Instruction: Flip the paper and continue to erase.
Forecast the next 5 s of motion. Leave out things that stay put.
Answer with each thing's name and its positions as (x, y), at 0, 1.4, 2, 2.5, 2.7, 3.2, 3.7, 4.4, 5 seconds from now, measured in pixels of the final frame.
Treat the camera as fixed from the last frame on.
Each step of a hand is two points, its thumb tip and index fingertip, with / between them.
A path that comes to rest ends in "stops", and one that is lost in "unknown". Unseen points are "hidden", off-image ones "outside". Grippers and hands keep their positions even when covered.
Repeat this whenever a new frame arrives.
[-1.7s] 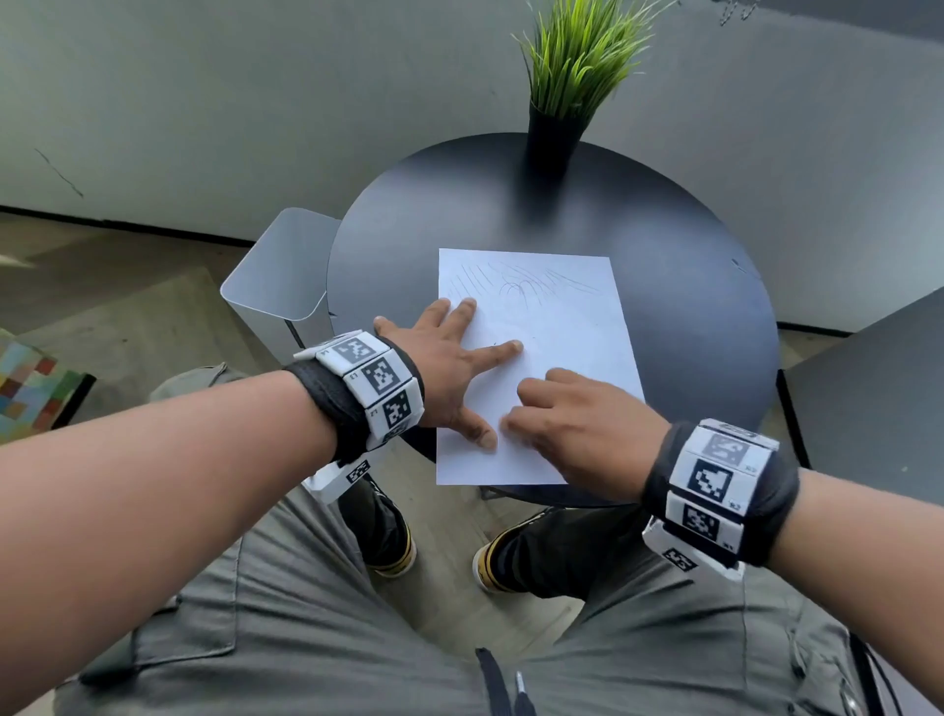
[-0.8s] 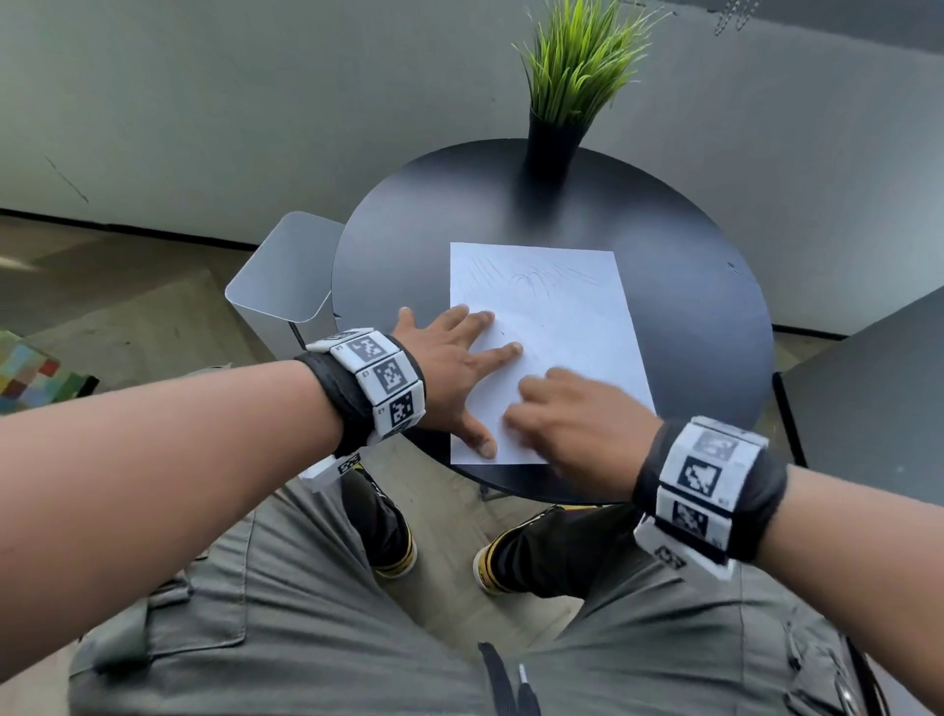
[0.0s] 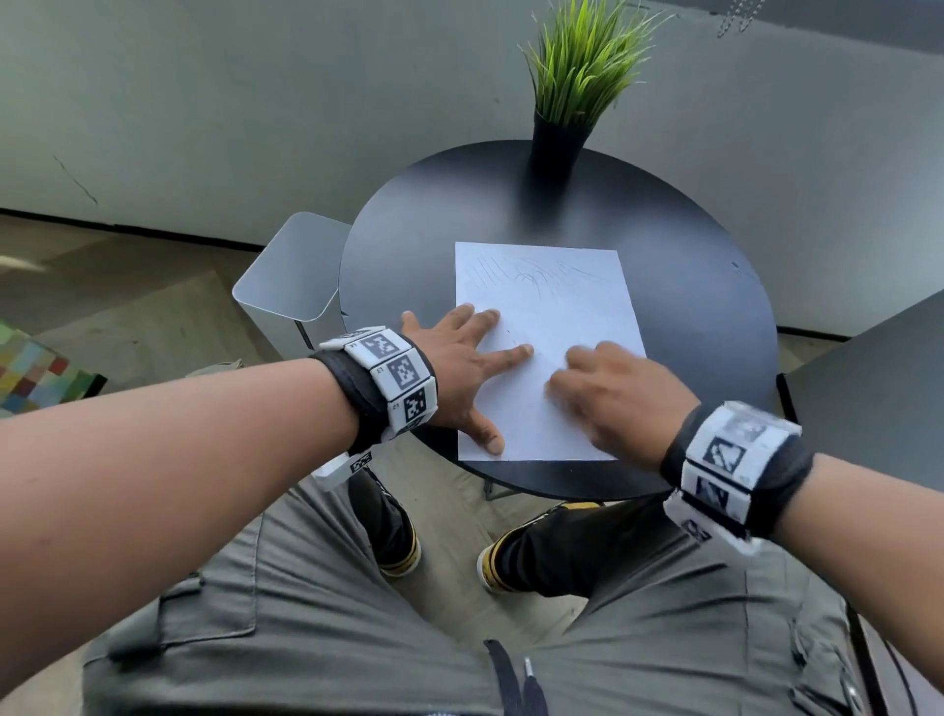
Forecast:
white paper sheet: (550, 345) (554, 457) (536, 458) (537, 461) (535, 460) (534, 461) (535, 462) (513, 466) (507, 462)
small white eraser: hidden (527, 325) hidden hidden hidden hidden hidden (521, 344) hidden
left hand: (507, 451)/(526, 342) (498, 400)/(513, 305) (488, 405)/(521, 301) (487, 402)/(524, 305) (486, 404)/(524, 304) (487, 405)/(523, 304) (484, 402)/(523, 304) (499, 400)/(529, 307) (494, 404)/(538, 308)
right hand: (584, 416)/(566, 407) (530, 331)/(527, 330) (525, 378)/(520, 371) (533, 346)/(526, 342) (521, 394)/(513, 390) (523, 385)/(514, 376) (535, 363)/(522, 360) (527, 344)/(531, 342) (543, 345)/(524, 336)

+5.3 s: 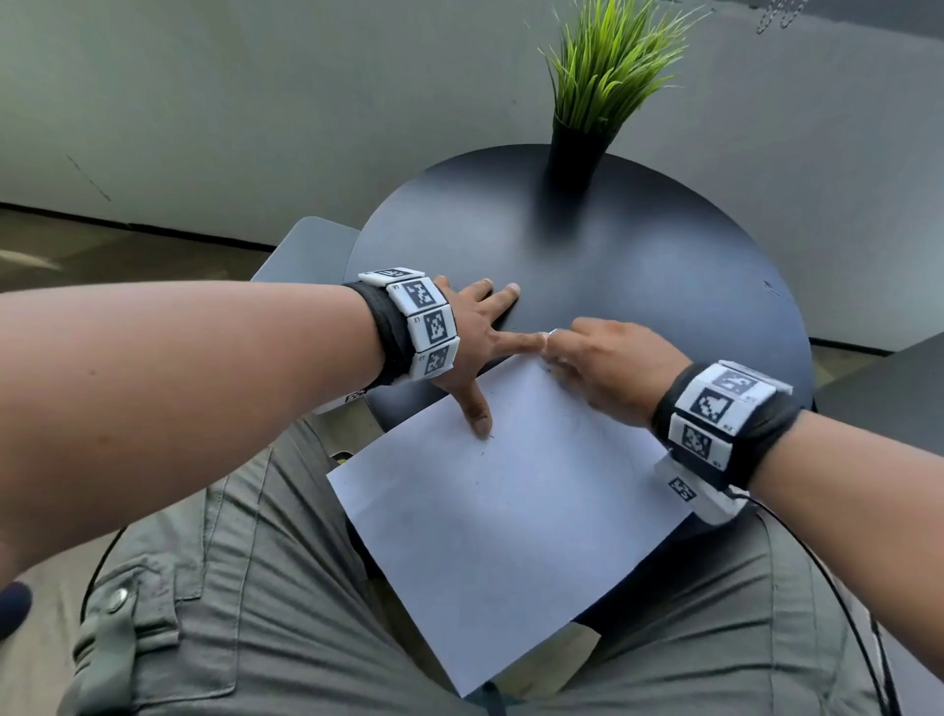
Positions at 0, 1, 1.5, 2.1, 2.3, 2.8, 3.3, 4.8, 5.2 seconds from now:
white paper sheet: (512, 500) (513, 505) (513, 506) (514, 505) (514, 504) (518, 506) (516, 504) (532, 506) (531, 501)
left hand: (499, 436)/(556, 328) (499, 438)/(554, 327) (496, 443)/(557, 326) (495, 443)/(558, 324) (494, 441)/(556, 324) (495, 440)/(555, 324) (493, 440)/(552, 321) (522, 463)/(554, 333) (521, 461)/(553, 333)
right hand: (558, 368)/(545, 360) (558, 375)/(558, 367) (545, 413)/(528, 401) (545, 434)/(542, 424) (561, 390)/(571, 388) (555, 377)/(558, 366) (551, 432)/(552, 429) (571, 368)/(581, 368) (572, 373)/(583, 374)

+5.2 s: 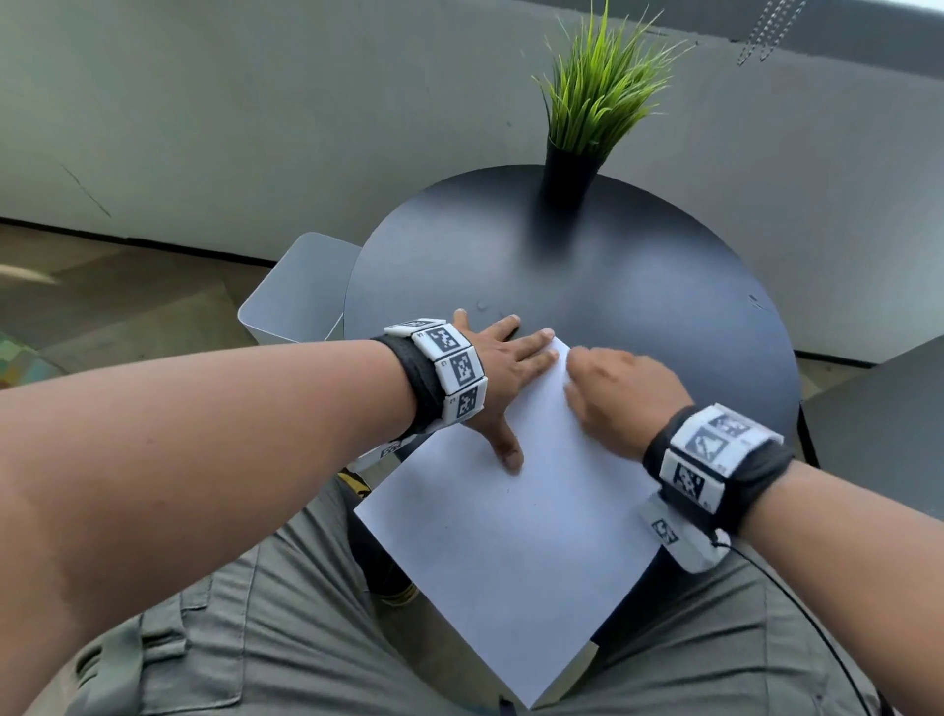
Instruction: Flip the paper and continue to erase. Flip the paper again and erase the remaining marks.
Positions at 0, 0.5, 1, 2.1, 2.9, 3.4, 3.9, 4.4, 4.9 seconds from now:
white paper sheet: (531, 509) (535, 512) (531, 514) (547, 477) (555, 498) (567, 393) (658, 214) (581, 356) (549, 392)
left hand: (522, 469)/(550, 345) (522, 471)/(553, 345) (520, 470)/(551, 345) (524, 437)/(553, 325) (531, 400)/(506, 382) (546, 277)/(547, 262) (523, 205)/(507, 193) (476, 333)/(465, 331) (483, 403)/(485, 350)
right hand: (570, 384)/(581, 384) (559, 415)/(566, 414) (540, 444)/(541, 435) (703, 377)/(695, 351) (628, 428)/(647, 404) (654, 365)/(654, 357) (771, 270)/(781, 292) (708, 325)/(705, 325) (691, 363)/(691, 351)

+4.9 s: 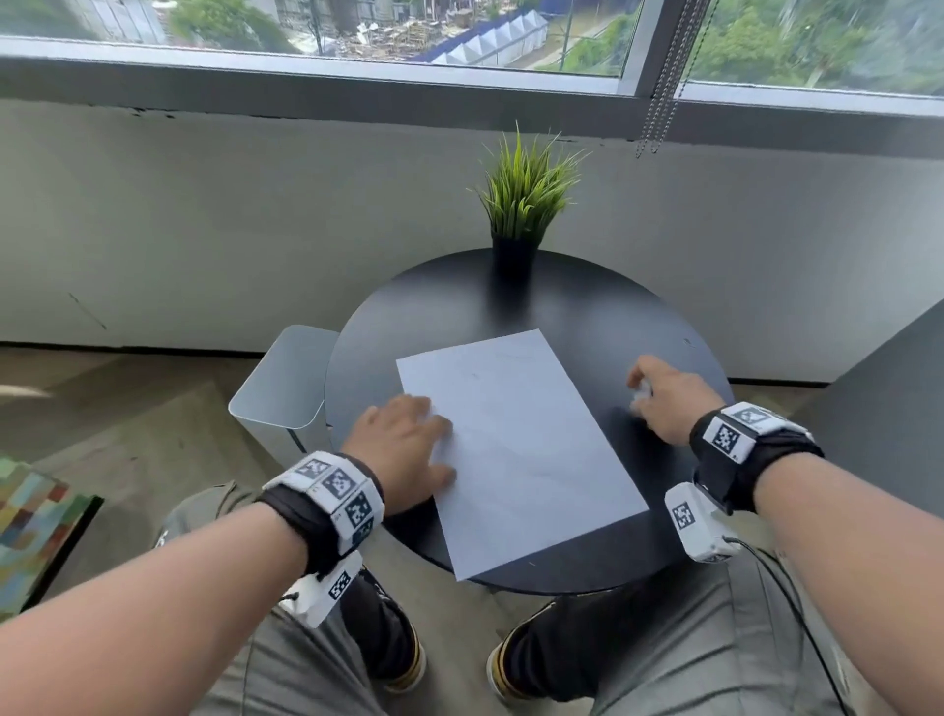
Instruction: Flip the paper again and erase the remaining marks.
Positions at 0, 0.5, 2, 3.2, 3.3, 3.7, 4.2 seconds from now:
white paper sheet: (513, 446) (568, 469) (574, 493) stops
small white eraser: (642, 393) (559, 437) hidden hidden (506, 409) (510, 411) (516, 414)
left hand: (455, 463)/(453, 415) (502, 491)/(507, 446) (501, 491)/(491, 396) (500, 494)/(492, 398) (500, 491)/(491, 397) (499, 495)/(500, 404) (499, 493)/(500, 400)
right hand: (637, 405)/(635, 394) (553, 431)/(563, 434) (499, 426)/(503, 420) (494, 445)/(499, 439) (510, 406)/(520, 406) (500, 440)/(507, 434) (518, 415)/(526, 409)

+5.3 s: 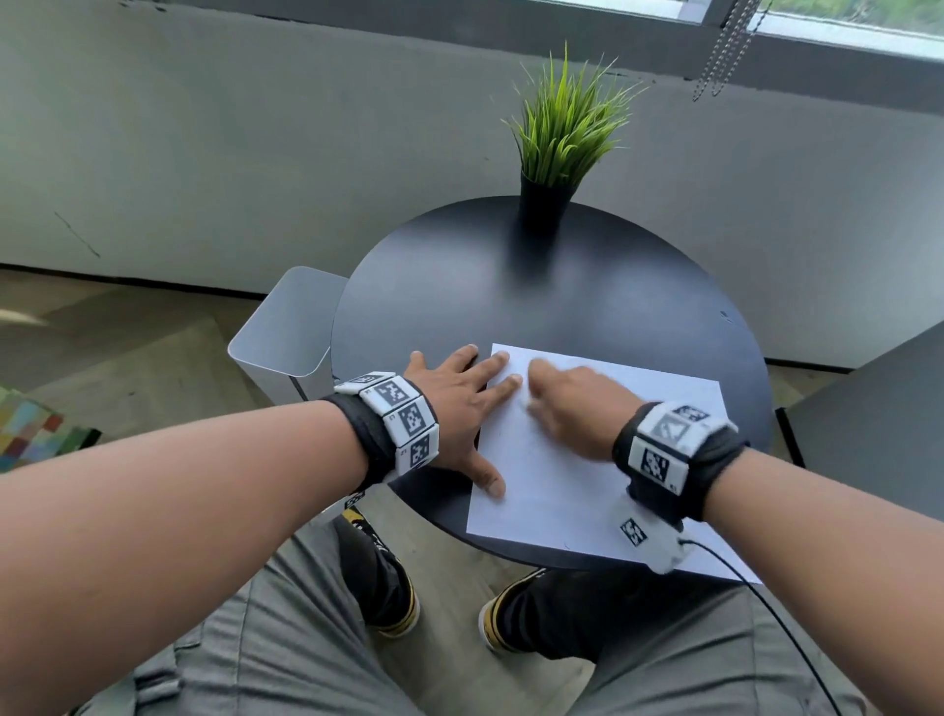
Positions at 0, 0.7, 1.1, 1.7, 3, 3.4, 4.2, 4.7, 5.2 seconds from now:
small white eraser: hidden hidden (517, 418) (526, 416) (544, 400) (547, 395) (554, 385) (569, 386) (529, 435)
left hand: (505, 494)/(515, 374) (505, 495)/(516, 373) (500, 507)/(515, 383) (501, 503)/(516, 380) (505, 505)/(526, 382) (501, 505)/(528, 384) (540, 463)/(537, 385) (531, 484)/(535, 378) (529, 485)/(542, 387)
right hand: (530, 405)/(538, 391) (505, 466)/(505, 454) (517, 415)/(529, 407) (528, 417)/(538, 405) (545, 401)/(558, 393) (514, 442)/(528, 431) (552, 382)/(568, 382) (564, 383)/(580, 383) (532, 431)/(541, 424)

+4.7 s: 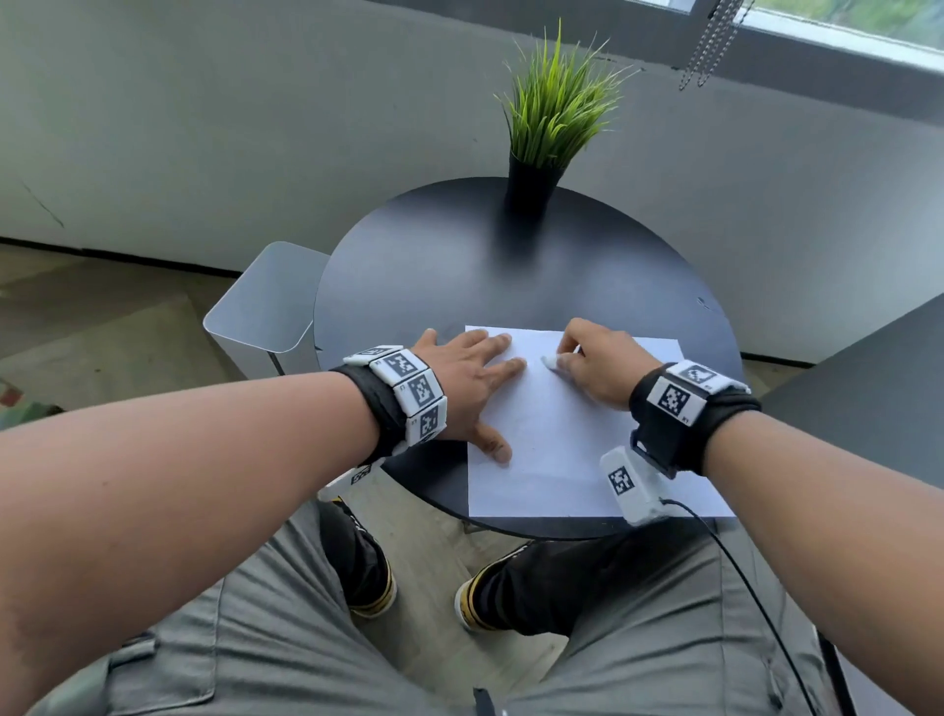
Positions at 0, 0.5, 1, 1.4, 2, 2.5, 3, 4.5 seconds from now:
small white eraser: (552, 363) (511, 409) (563, 378) (514, 420) (513, 428) (550, 391) (517, 447) hidden
left hand: (512, 456)/(519, 355) (511, 458)/(525, 364) (514, 458)/(526, 353) (512, 458)/(525, 353) (505, 477)/(533, 366) (507, 476)/(534, 366) (508, 477)/(537, 368) (508, 491)/(524, 368)
right hand: (547, 360)/(562, 361) (514, 405)/(524, 399) (558, 373)/(573, 380) (518, 416)/(531, 417) (523, 425)/(529, 422) (548, 386)/(558, 387) (524, 444)/(528, 441) (519, 468)/(509, 452)

